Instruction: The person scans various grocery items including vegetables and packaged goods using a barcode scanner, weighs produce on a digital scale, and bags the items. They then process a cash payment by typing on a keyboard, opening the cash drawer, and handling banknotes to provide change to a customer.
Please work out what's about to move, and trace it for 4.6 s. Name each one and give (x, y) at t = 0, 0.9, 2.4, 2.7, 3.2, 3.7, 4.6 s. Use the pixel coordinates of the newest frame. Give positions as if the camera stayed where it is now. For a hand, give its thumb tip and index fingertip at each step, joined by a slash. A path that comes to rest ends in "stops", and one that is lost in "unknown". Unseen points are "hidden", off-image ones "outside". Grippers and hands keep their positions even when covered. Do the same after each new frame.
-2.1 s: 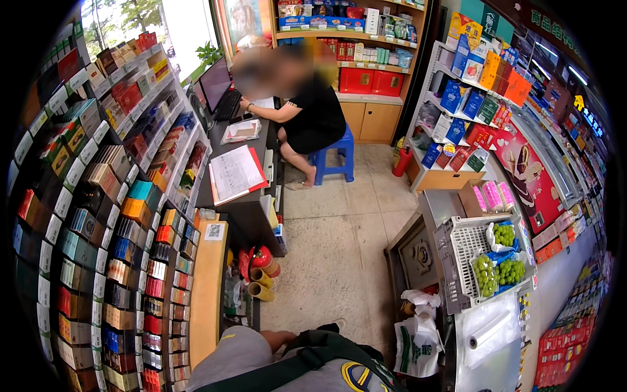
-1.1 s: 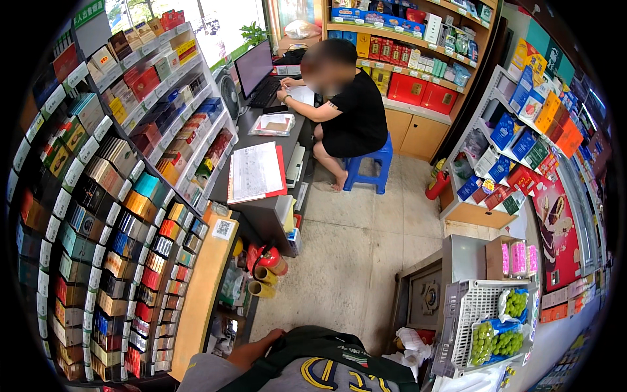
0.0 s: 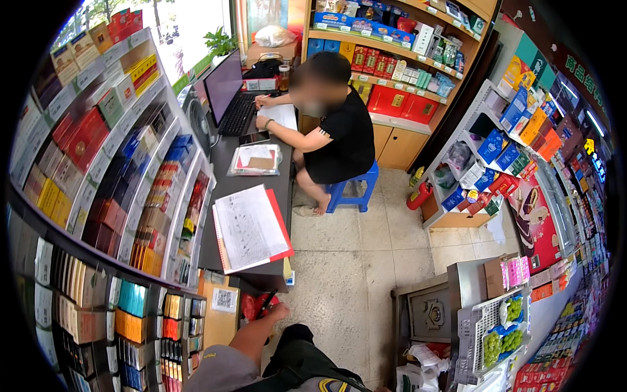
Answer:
left hand: (288, 311)/(286, 312) (285, 380)/(284, 377) (339, 374)/(343, 366) outside outside stops
right hand: (377, 380)/(379, 377) outside outside unknown

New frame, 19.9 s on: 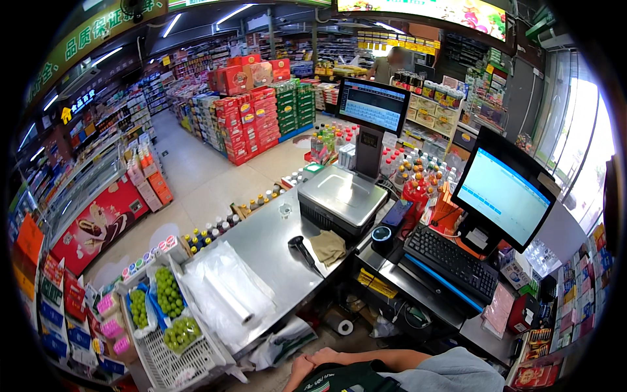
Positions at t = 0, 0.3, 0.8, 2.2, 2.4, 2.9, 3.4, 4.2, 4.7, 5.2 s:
khaki cleaning cloth: (328, 247) (328, 247) (328, 247) (328, 247) (328, 247) (332, 246) (262, 275) (311, 242) (317, 239) (317, 239)
white, green and yellow noodle packet: hidden hidden hidden hidden hidden (242, 112) (242, 112) (242, 112) (249, 232) (240, 233)
left hand: (314, 360)/(310, 358) (296, 311)/(290, 301) (290, 292)/(280, 278) (278, 299)/(278, 298) (256, 319)/(256, 316) (267, 305)/(266, 300) (263, 273)/(272, 267) (266, 267)/(278, 265) (259, 290)/(262, 291) (246, 273)/(255, 274)
right hand: (311, 363)/(308, 359) (305, 309)/(304, 305) (294, 286)/(287, 274) (289, 298)/(286, 291) (308, 267)/(308, 254) (328, 258)/(327, 251) (275, 268)/(264, 254) (319, 237)/(319, 229) (265, 242)/(275, 236) (264, 269)/(261, 258)

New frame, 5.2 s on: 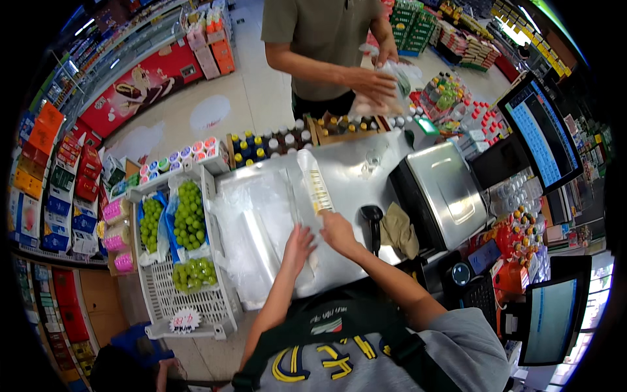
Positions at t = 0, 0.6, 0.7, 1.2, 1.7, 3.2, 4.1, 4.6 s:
black handheld barcode scanner: (373, 220) (366, 225) (354, 241) (311, 258) (356, 224) (361, 228) stops
white, green and yellow noodle packet: (315, 191) (306, 223) (299, 221) (264, 224) (264, 242) (258, 237) stops
clear plastic bag of eggs: (377, 98) (377, 98) (377, 98) (377, 98) (377, 98) (486, 164) (495, 196) (495, 200)
left hand: (298, 227)/(306, 227) (307, 235)/(307, 229) (301, 236)/(300, 228) (270, 243)/(271, 236) (252, 232)/(242, 216) (279, 273)/(275, 259) stops
right hand: (321, 231)/(322, 215) (363, 238)/(366, 229) (353, 253)/(354, 239) (312, 265)/(315, 246) (353, 232)/(363, 219) (453, 171)/(448, 169) (469, 185)/(466, 181) (456, 204)/(462, 196)

